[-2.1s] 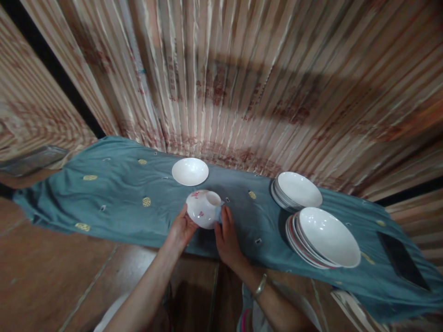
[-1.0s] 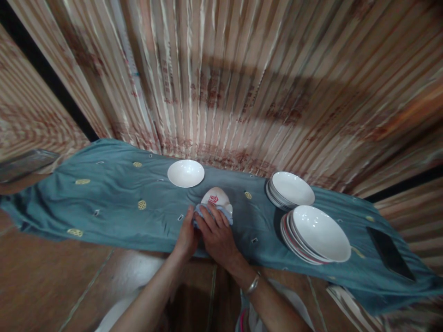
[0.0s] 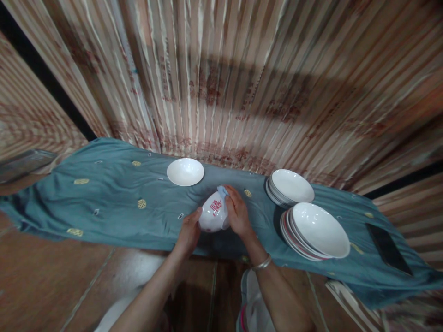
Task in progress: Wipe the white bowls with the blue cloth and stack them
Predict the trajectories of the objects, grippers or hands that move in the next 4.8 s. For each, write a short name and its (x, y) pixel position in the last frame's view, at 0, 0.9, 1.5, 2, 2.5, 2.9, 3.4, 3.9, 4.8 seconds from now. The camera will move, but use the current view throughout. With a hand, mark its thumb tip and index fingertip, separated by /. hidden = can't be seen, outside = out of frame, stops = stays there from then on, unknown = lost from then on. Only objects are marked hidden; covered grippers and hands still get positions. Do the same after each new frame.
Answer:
white bowl with red rim and red markings: (215, 212) (207, 210) (204, 209) (204, 207) (212, 205) (218, 203) (218, 208) (216, 214) (216, 209)
blue cloth: (222, 192) (225, 205) (221, 209) (221, 212) (210, 218) (209, 211) (212, 204) (222, 196) (233, 199)
left hand: (205, 207)/(206, 206) (190, 206)/(197, 200) (189, 205)/(195, 199) (187, 205)/(196, 197) unknown
right hand: (227, 197)/(219, 187) (226, 199)/(221, 194) (221, 209)/(221, 199) (212, 228)/(216, 209) (205, 230)/(195, 218) (207, 226)/(196, 214) (215, 216)/(207, 199) (227, 205)/(220, 190) (234, 196)/(227, 192)

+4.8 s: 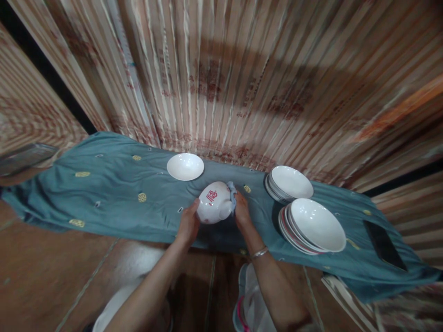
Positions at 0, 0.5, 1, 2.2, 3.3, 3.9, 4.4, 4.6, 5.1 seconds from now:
blue cloth: (233, 195) (231, 200) hidden (205, 206) (220, 199) (227, 201) (225, 209) (224, 213) (218, 216)
left hand: (203, 197)/(205, 202) (195, 200)/(200, 195) (190, 199)/(196, 193) (196, 199)/(205, 195) (208, 199)/(210, 198) (203, 197)/(204, 198) (196, 199)/(198, 195) stops

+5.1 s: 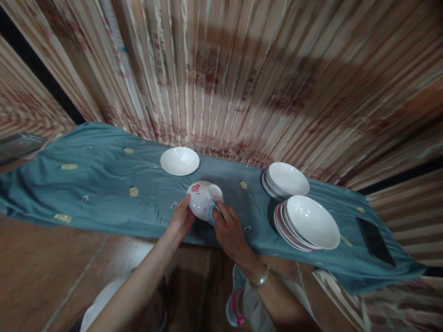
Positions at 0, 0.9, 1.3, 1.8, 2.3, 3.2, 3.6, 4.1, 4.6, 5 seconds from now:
blue cloth: (213, 212) (217, 195) (227, 194) (224, 191) (220, 193) (226, 199) (223, 195) (221, 205) (218, 196) (225, 195)
left hand: (192, 194)/(194, 192) (203, 197)/(206, 199) (202, 199)/(205, 201) (199, 197)/(202, 198) (199, 196)/(202, 197) (199, 194)/(201, 195) (200, 193)/(202, 195) (199, 193)/(200, 196) (204, 194)/(207, 195) (204, 195)/(207, 197)
right hand: (217, 217)/(210, 209) (220, 201)/(215, 189) (231, 195)/(225, 186) (228, 199)/(226, 184) (225, 201)/(216, 192) (231, 204)/(221, 200) (227, 200)/(219, 193) (224, 205)/(215, 203) (224, 202)/(212, 194) (230, 195)/(221, 188)

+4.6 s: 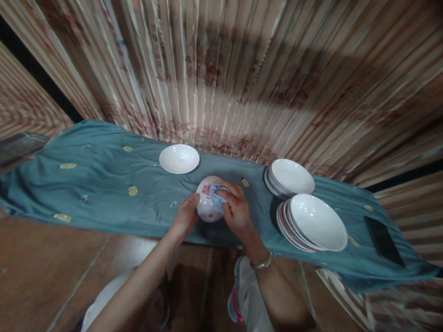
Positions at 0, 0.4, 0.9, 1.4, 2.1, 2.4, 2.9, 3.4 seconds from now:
white bowl with red rim and red markings: (210, 199) (211, 200) (208, 202) (208, 201) (214, 196) (217, 214) (226, 209) (215, 200)
blue cloth: (218, 196) (225, 194) (226, 197) (222, 209) (206, 210) (213, 198) (237, 188) (238, 200)
left hand: (203, 194)/(207, 194) (203, 195)/(207, 196) (197, 193)/(200, 194) (194, 195)/(197, 193) (205, 200)/(208, 199) (216, 211)/(220, 207) (220, 212)/(222, 212) (202, 190)/(203, 189)
right hand: (224, 201)/(212, 193) (231, 194)/(221, 187) (234, 199)/(226, 194) (230, 212)/(222, 205) (212, 213)/(203, 204) (221, 198)/(213, 186) (239, 183)/(235, 190) (233, 190)/(232, 199)

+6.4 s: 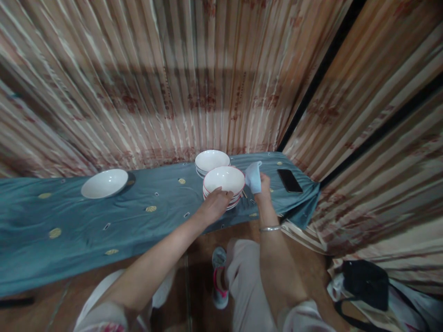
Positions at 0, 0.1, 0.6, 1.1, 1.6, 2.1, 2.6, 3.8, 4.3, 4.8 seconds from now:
blue cloth: hidden (251, 176) (233, 171) (206, 177) (241, 174) (249, 185) (247, 185) (143, 216) (149, 208) (154, 202)
white bowl: (105, 184) (105, 184) (105, 184) (105, 184) (105, 184) (105, 184) (105, 184) (105, 184) (104, 187) (128, 200)
left hand: (224, 199)/(231, 200) (224, 200)/(230, 201) (231, 201)/(230, 197) (224, 199)/(226, 202) (222, 203)/(226, 192) (224, 200)/(210, 178) (223, 199)/(209, 176) (123, 205)/(117, 206) (114, 198)/(106, 193) (132, 215)/(124, 204)

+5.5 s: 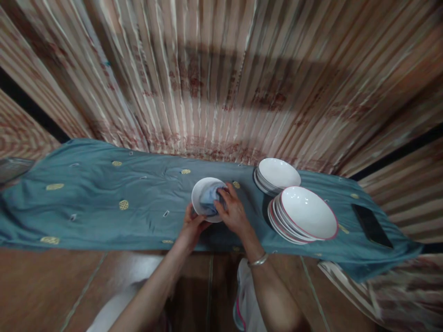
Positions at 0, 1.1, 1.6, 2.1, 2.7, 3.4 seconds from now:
blue cloth: (211, 196) (206, 215) (207, 194) (215, 199) (217, 209) (209, 211)
right hand: (216, 201)/(216, 191) (205, 215)/(197, 210) (209, 195)/(205, 184) (221, 197)/(214, 187) (219, 213)/(215, 211) (207, 217)/(198, 207)

